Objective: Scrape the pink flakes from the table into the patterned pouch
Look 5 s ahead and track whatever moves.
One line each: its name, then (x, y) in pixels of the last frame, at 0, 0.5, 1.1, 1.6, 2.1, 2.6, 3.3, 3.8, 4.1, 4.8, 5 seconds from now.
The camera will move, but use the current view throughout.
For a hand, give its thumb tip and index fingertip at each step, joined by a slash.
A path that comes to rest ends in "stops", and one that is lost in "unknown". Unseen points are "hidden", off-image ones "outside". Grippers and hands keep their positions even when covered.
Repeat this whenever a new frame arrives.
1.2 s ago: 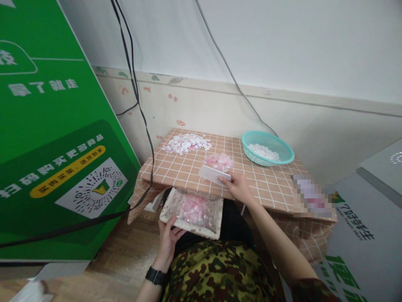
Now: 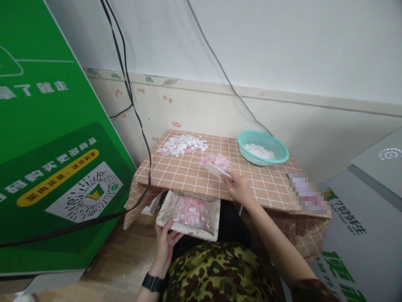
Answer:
white plastic scraper: (218, 170) (228, 158) (220, 158) (220, 162) (218, 159) (212, 162) (227, 170) (221, 170) (234, 178) (214, 173) (214, 173)
patterned fabric pouch tray: (189, 216) (190, 215) (192, 217) (195, 217) (199, 217) (201, 217) (200, 217) (196, 216) (195, 215) (187, 213) (187, 213)
left hand: (173, 219)/(166, 213) (174, 219)/(167, 214) (175, 218)/(169, 213) (177, 217)/(171, 212) (182, 219)/(175, 215) (182, 219)/(176, 215) (182, 218)/(175, 214) (178, 217)/(171, 213) (177, 217)/(169, 213) (167, 212)/(166, 210) (167, 210)/(167, 208)
right hand: (224, 176)/(221, 175) (232, 158)/(235, 164) (226, 158)/(226, 162) (225, 160)/(224, 163) (222, 159)/(222, 162) (215, 160)/(217, 163) (231, 169)/(232, 173) (225, 170)/(225, 173) (237, 177)/(237, 178) (218, 172)/(220, 175) (218, 173)/(219, 175)

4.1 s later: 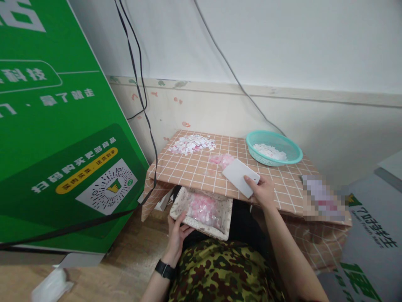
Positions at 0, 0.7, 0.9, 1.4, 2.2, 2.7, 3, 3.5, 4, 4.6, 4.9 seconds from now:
white plastic scraper: (241, 178) (221, 172) (221, 172) (212, 176) (235, 172) (233, 170) (232, 170) (225, 170) (230, 170) (230, 175) (228, 175)
patterned fabric pouch tray: (202, 212) (195, 210) (194, 210) (193, 209) (197, 211) stops
left hand: (185, 212)/(178, 208) (176, 207)/(175, 205) (175, 205)/(176, 203) (175, 204)/(174, 202) (179, 211)/(175, 205) stops
right hand: (244, 177)/(245, 178) (225, 171)/(227, 174) (225, 172)/(226, 174) (216, 175)/(218, 178) (240, 173)/(241, 177) (237, 170)/(239, 175) (236, 171)/(237, 174) (231, 172)/(231, 175) (234, 172)/(235, 176) (234, 176)/(234, 178) (232, 176)/(232, 178)

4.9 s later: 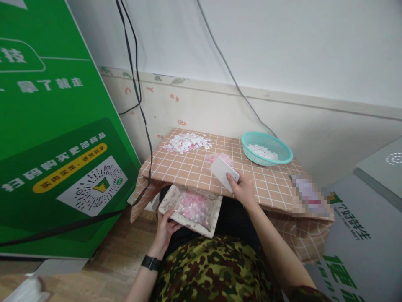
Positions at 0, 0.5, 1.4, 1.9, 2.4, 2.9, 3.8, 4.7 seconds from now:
white plastic scraper: (224, 174) (225, 172) (217, 169) (209, 177) (211, 165) (233, 166) (224, 164) (230, 159)
right hand: (229, 174)/(228, 176) (230, 173)/(229, 177) (221, 169)/(223, 173) (215, 173)/(219, 177) (215, 164)/(218, 169) (238, 168)/(239, 171) (228, 164)/(229, 168) (235, 156)/(236, 160)

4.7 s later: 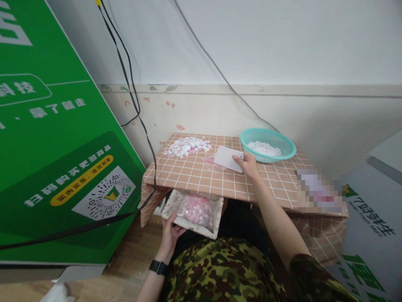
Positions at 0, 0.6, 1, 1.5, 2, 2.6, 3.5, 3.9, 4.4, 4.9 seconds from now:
white plastic scraper: (229, 159) (228, 163) (229, 163) (229, 167) (229, 165) (228, 173) (221, 173) (212, 180) (241, 174) (240, 167)
right hand: (233, 156)/(235, 160) (231, 160)/(234, 162) (232, 162)/(235, 163) (232, 164)/(235, 164) (233, 164)/(235, 164) (232, 172)/(234, 176) (225, 173)/(226, 176) (216, 181)/(219, 186) (245, 177)/(248, 182) (243, 167)/(246, 172)

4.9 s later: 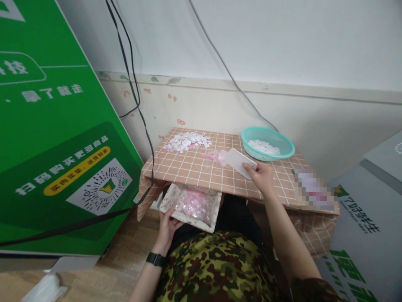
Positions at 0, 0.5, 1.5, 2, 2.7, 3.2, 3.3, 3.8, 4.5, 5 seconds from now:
white plastic scraper: (241, 164) (241, 166) (230, 162) (229, 171) (225, 166) (225, 167) (225, 167) (225, 170) (231, 180) (227, 171)
right hand: (244, 163)/(246, 169) (245, 165)/(248, 172) (236, 163)/(239, 170) (235, 171)/(238, 178) (231, 167)/(231, 170) (230, 167)/(230, 169) (230, 167)/(229, 169) (230, 170)/(232, 176) (235, 180)/(237, 186) (232, 176)/(232, 180)

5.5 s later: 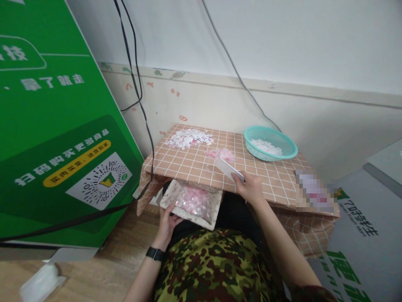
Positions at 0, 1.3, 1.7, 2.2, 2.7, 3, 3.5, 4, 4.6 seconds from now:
white plastic scraper: (230, 170) (216, 171) (231, 168) (236, 171) (221, 159) (216, 160) (217, 162) (223, 173) (211, 166)
right hand: (235, 175)/(234, 178) (221, 174)/(222, 179) (234, 171)/(236, 178) (241, 173)/(242, 177) (226, 160)/(226, 164) (220, 160)/(223, 164) (222, 162)/(224, 166) (227, 174)/(229, 181) (215, 167)/(219, 174)

